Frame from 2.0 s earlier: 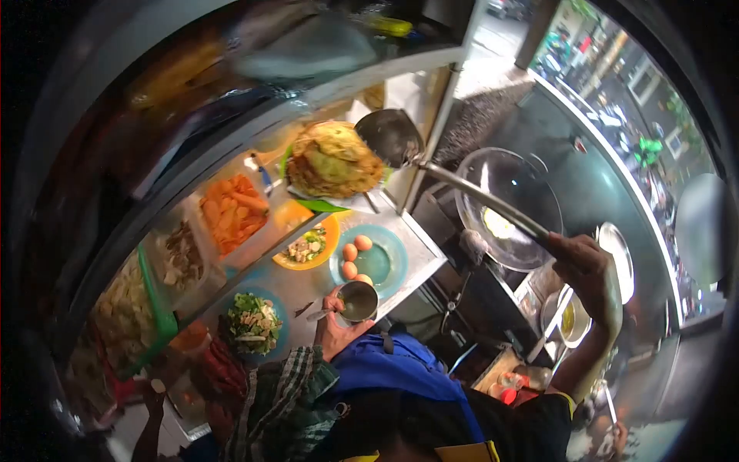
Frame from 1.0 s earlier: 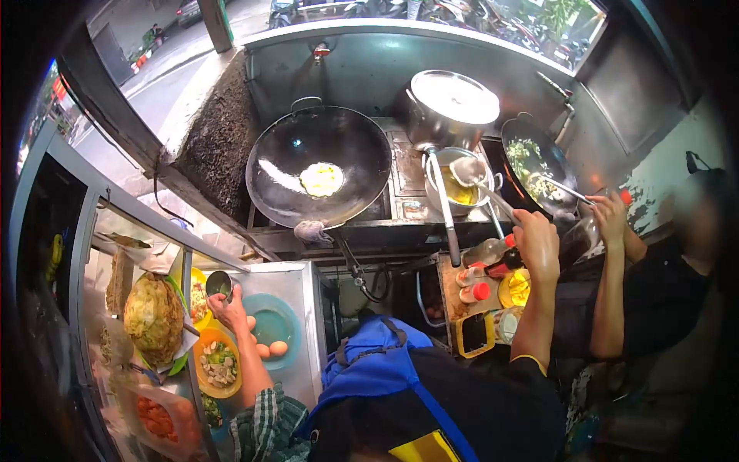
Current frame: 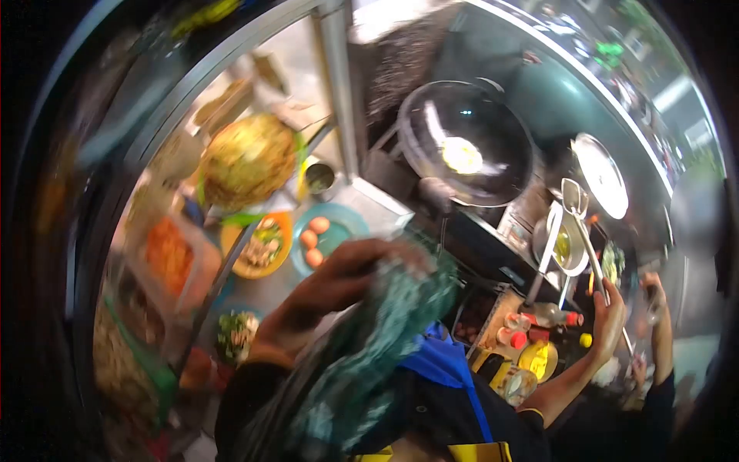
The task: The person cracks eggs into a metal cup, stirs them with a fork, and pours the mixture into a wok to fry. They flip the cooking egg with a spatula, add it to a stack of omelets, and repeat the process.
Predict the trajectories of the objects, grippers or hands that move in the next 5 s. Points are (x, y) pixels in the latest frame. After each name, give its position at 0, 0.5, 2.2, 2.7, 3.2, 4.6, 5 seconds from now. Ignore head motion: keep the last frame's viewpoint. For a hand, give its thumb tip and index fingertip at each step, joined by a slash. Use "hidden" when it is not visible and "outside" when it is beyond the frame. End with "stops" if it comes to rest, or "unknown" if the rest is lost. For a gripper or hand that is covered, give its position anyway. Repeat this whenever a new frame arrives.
long metal spatula: (587, 243) (517, 201) (535, 191) (536, 197) (524, 193) (511, 142) (471, 141)
green checked towel: (364, 352) (331, 433) (454, 339) (420, 388) (385, 405) (341, 380) (341, 380)
right hand: (600, 295)/(608, 281) (561, 241)/(556, 223) (560, 206)/(556, 207) (559, 214)/(556, 212) (550, 191)/(550, 179) (529, 146)/(528, 149) (497, 152)/(495, 147)

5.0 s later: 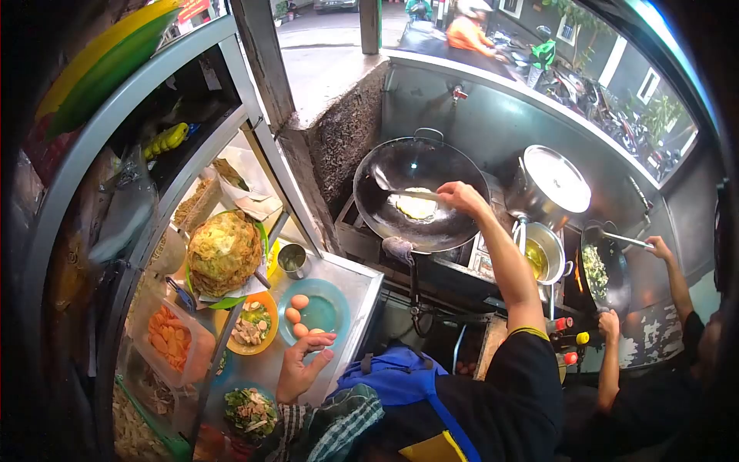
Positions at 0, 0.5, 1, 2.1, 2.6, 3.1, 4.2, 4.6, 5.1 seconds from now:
long metal spatula: (416, 194) (433, 219) (464, 205) (458, 222) (443, 222) (429, 207) (416, 171) (429, 189) (468, 192)
green checked towel: (329, 425) (329, 425) (329, 425) (329, 425) (329, 425) (329, 425) (329, 425) (339, 404) (346, 421)
small yellow omelet: (416, 204) (416, 204) (416, 204) (416, 204) (416, 204) (414, 179) (406, 196) (415, 206) (415, 199)
right hand: (442, 197)/(440, 192) (465, 214)/(461, 208) (480, 192)/(480, 195) (482, 212)/(478, 206) (461, 216)/(461, 214) (441, 230)/(444, 222) (425, 153)/(427, 156) (452, 185)/(449, 186) (492, 196)/(489, 196)

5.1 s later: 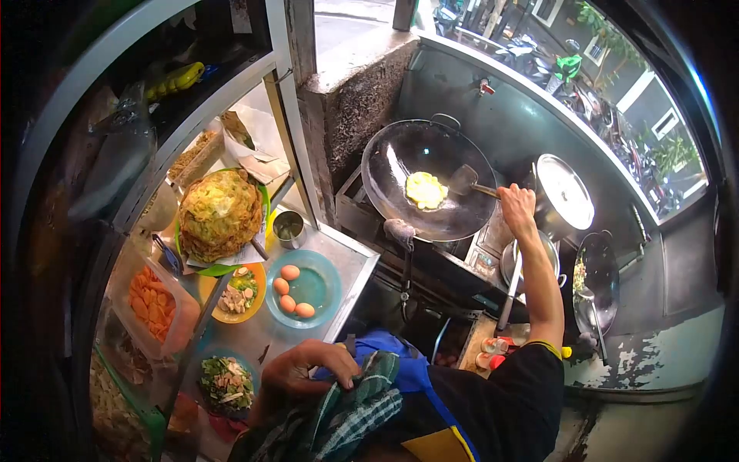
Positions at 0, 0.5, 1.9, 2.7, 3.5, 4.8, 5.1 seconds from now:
long metal spatula: (482, 188) (476, 191) (459, 201) (476, 201) (460, 196) (450, 186) (443, 190)
green checked towel: (341, 413) (349, 416) (377, 388) (378, 390) (365, 372) (362, 429) (362, 429)
small yellow omelet: (425, 191) (425, 191) (425, 191) (425, 191) (438, 177) (425, 191) (423, 193)
left hand: (338, 395)/(346, 386) (346, 396)/(358, 386) (379, 365)/(401, 342) (383, 364)/(407, 342) (369, 367)/(391, 349) (375, 368)/(393, 342) (372, 323)/(377, 311)
right hand: (505, 197)/(502, 197) (497, 202)/(494, 202) (485, 201)/(484, 204) (505, 200)/(502, 198) (479, 198)/(479, 202) (479, 193)/(477, 187) (468, 202)/(459, 203)

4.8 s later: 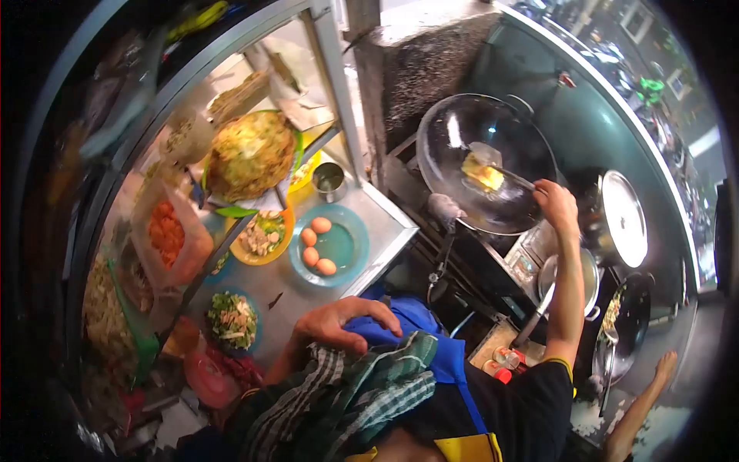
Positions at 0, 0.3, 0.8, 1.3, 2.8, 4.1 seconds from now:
long metal spatula: (508, 174) (501, 177) (497, 208) stops
metal cup: (329, 180) (329, 180) (329, 180) (329, 180) (390, 253) (451, 297)
brown egg: (320, 225) (320, 225) (320, 225) (324, 230) (406, 244) (460, 279)
left hand: (363, 355)/(395, 331) (382, 302)/(392, 291) (357, 279)/(356, 274) (331, 301)/(327, 299) (396, 275)/(376, 257) (447, 321)/(455, 272)
right hand: (538, 191)/(537, 184) (523, 197)/(514, 196) (407, 242)/(405, 234) (328, 238)/(322, 230) (404, 248)/(403, 231) (446, 290)/(466, 275)

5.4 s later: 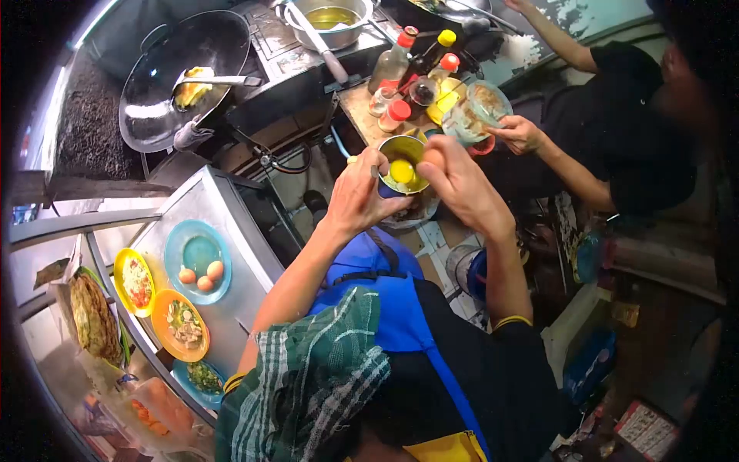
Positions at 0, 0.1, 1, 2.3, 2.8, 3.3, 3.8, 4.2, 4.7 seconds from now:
metal cup: (402, 165) (398, 163) (384, 174) (332, 161) (347, 155) (425, 195) (471, 204) (470, 196) (446, 177)
metal fork: hidden hidden (424, 130) (362, 170) (378, 159) (459, 189) (493, 193) (503, 193) (507, 200)
brown egg: (433, 159) (459, 180) hidden hidden hidden hidden hidden hidden hidden
left hand: (401, 198)/(380, 166) (401, 195)/(377, 167) (383, 209)/(361, 145) (348, 194)/(309, 143) (356, 190)/(328, 134) (409, 227)/(416, 168) (452, 231)/(471, 182) (453, 223)/(470, 176) (440, 205)/(438, 158)
right hand: (421, 172)/(425, 150) (443, 183)/(448, 162) (414, 142)/(410, 132) (370, 153)/(367, 150) (394, 144)/(389, 149) (480, 173)/(465, 181) (506, 181)/(494, 188) (517, 180)/(507, 185) (517, 209)/(515, 205)

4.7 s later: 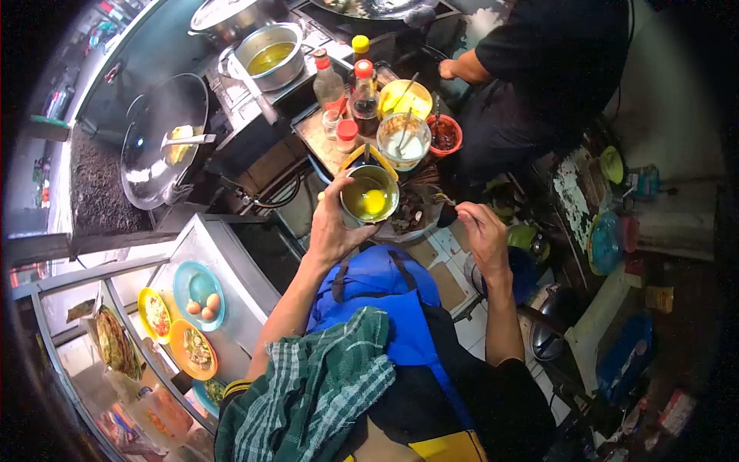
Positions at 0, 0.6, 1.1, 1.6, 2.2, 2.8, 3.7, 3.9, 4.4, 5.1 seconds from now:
long metal spatula: (187, 140) (187, 140) (187, 140) (187, 140) (187, 140) (187, 140) (187, 140) (187, 140) (187, 140) (168, 145)
metal cup: (369, 194) (335, 212) (318, 211) (339, 186) (355, 172) (360, 168) (362, 167) (356, 169) (242, 267) (187, 322)
metal fork: (450, 203) (346, 217) (318, 243) (317, 205) (335, 184) (341, 181) (349, 175) (344, 179) (239, 287) (197, 347)
small metal spoon: (404, 132) (401, 135) (398, 139) (406, 143) (436, 138) (420, 143) (397, 155) (416, 145) (358, 158) hidden
left hand: (375, 223)/(351, 178) (356, 238)/(318, 202) (339, 228)/(320, 222) (361, 201)/(328, 200) (372, 189)/(340, 180) (376, 190)/(345, 179) (377, 188)/(346, 176) (372, 189)/(341, 178) (266, 273)/(238, 280) (202, 311)/(191, 333)
right hand: (464, 212)/(463, 207) (358, 219)/(351, 208) (402, 118)/(402, 113) (406, 132)/(407, 134) (460, 132)/(452, 135) (438, 151)/(436, 149) (440, 149)/(434, 148) (440, 152)/(438, 149) (284, 195)/(291, 190) (178, 141)/(183, 135)

